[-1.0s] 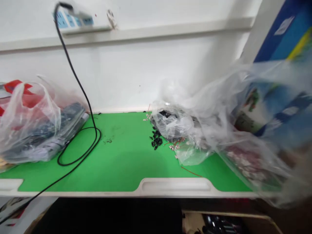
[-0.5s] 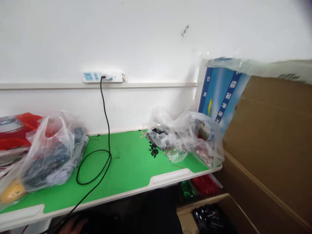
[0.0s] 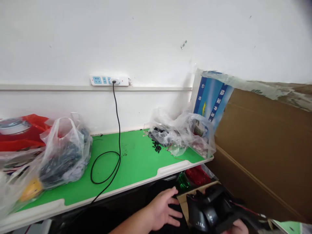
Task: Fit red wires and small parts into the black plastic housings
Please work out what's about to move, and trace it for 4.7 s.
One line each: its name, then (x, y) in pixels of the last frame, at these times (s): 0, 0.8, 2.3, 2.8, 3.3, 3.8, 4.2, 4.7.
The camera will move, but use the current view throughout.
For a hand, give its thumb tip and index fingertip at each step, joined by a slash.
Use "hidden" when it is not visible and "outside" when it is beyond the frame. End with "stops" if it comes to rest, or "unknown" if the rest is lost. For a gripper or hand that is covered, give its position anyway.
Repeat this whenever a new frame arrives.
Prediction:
black plastic housing with red wire: (207, 209) (136, 143) (133, 137) (127, 136) (131, 139) (140, 145) (137, 141) (144, 137)
black plastic housing with red wire: hidden hidden hidden hidden (121, 137) (131, 137) stops
left hand: (173, 188)/(178, 194) (122, 138)/(125, 141) (130, 149)/(130, 136) (118, 142)/(123, 134) (115, 143)/(121, 136) (128, 152)/(137, 146) (125, 148)/(133, 140) (139, 147)/(141, 137)
right hand: (223, 215)/(219, 207) (144, 142)/(141, 139) (136, 133)/(136, 134) (141, 142)/(136, 139) (148, 140)/(140, 138) (148, 138)/(147, 139) (142, 143)/(144, 141) (153, 122)/(148, 120)

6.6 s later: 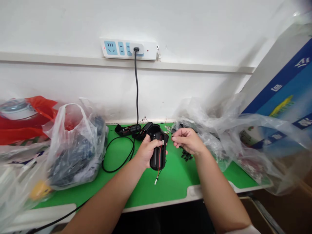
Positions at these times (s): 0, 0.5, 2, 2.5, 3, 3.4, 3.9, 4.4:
black plastic housing with red wire: (158, 151) (155, 146) stops
small black plastic part: (172, 137) (165, 139) (163, 138) stops
left hand: (163, 142)/(158, 136) (161, 140)/(156, 133) (162, 140)/(154, 128) (163, 141)/(155, 128) (162, 141)/(157, 133) (161, 141)/(157, 134) (162, 141)/(158, 135) (163, 142)/(158, 132)
right hand: (174, 139)/(173, 137) (168, 140)/(165, 135) (164, 140)/(164, 138) (164, 142)/(166, 142) (166, 142)/(166, 142) (166, 140)/(167, 141) (166, 141)/(167, 142) (165, 142)/(167, 143)

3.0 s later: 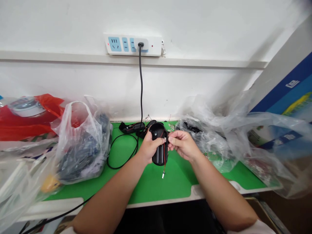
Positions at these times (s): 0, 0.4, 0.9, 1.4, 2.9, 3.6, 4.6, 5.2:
black plastic housing with red wire: (159, 144) (159, 144) (160, 145) (160, 144) (163, 149) (173, 144) hidden hidden
black plastic housing with red wire: hidden hidden hidden hidden hidden hidden (164, 142) (161, 133)
left hand: (167, 139)/(161, 130) (166, 139)/(161, 132) (167, 139)/(162, 132) (167, 140)/(162, 129) (171, 144)/(169, 133) (183, 160)/(178, 141) unknown
right hand: (170, 140)/(171, 140) (171, 138)/(172, 139) (171, 139)/(171, 140) (169, 140)/(171, 141) (173, 134)/(167, 125) (185, 126)/(175, 125) (170, 135)/(172, 130) (179, 136)/(176, 126)

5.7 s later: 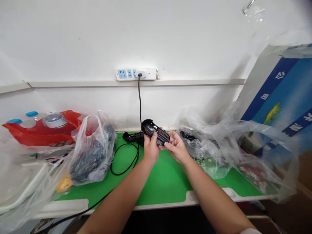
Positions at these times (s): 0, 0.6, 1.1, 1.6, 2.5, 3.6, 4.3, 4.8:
black plastic housing with red wire: (155, 133) (154, 137) (157, 139) (157, 145) stops
small black plastic part: hidden hidden hidden (171, 139) (164, 142) stops
left hand: (156, 132)/(153, 127) (156, 137)/(156, 133) (159, 138)/(159, 135) (161, 141)/(160, 138) (162, 142)/(157, 136) (163, 142)/(156, 132) (161, 143)/(156, 131) (161, 144)/(156, 132)
right hand: (165, 145)/(168, 135) (176, 132)/(172, 137) (174, 151)/(178, 151) (171, 142)/(172, 139) (165, 143)/(164, 141) (163, 143)/(163, 141) (162, 147)/(159, 150) (163, 148)/(159, 147)

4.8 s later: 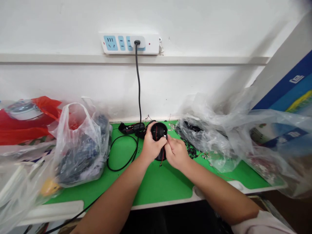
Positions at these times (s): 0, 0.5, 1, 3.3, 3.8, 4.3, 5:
black plastic housing with red wire: (159, 140) (158, 140) (168, 145) hidden hidden hidden hidden
black plastic housing with red wire: hidden hidden (160, 129) (154, 133) (173, 133) (157, 142) (159, 136)
left hand: (164, 138)/(158, 124) (164, 136)/(158, 130) (174, 140)/(175, 137) unknown
right hand: (167, 142)/(163, 141) (166, 143)/(161, 137) (174, 134)/(171, 123) (160, 130)/(158, 128) (178, 125)/(175, 126) (169, 137)/(162, 127) (184, 137)/(183, 140)

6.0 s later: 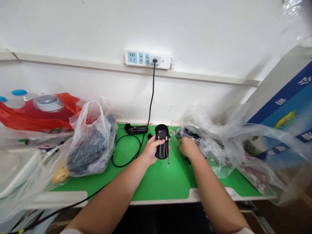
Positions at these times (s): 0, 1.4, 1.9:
right hand: (182, 146)/(180, 144) (171, 141)/(169, 139) (171, 142)/(170, 140)

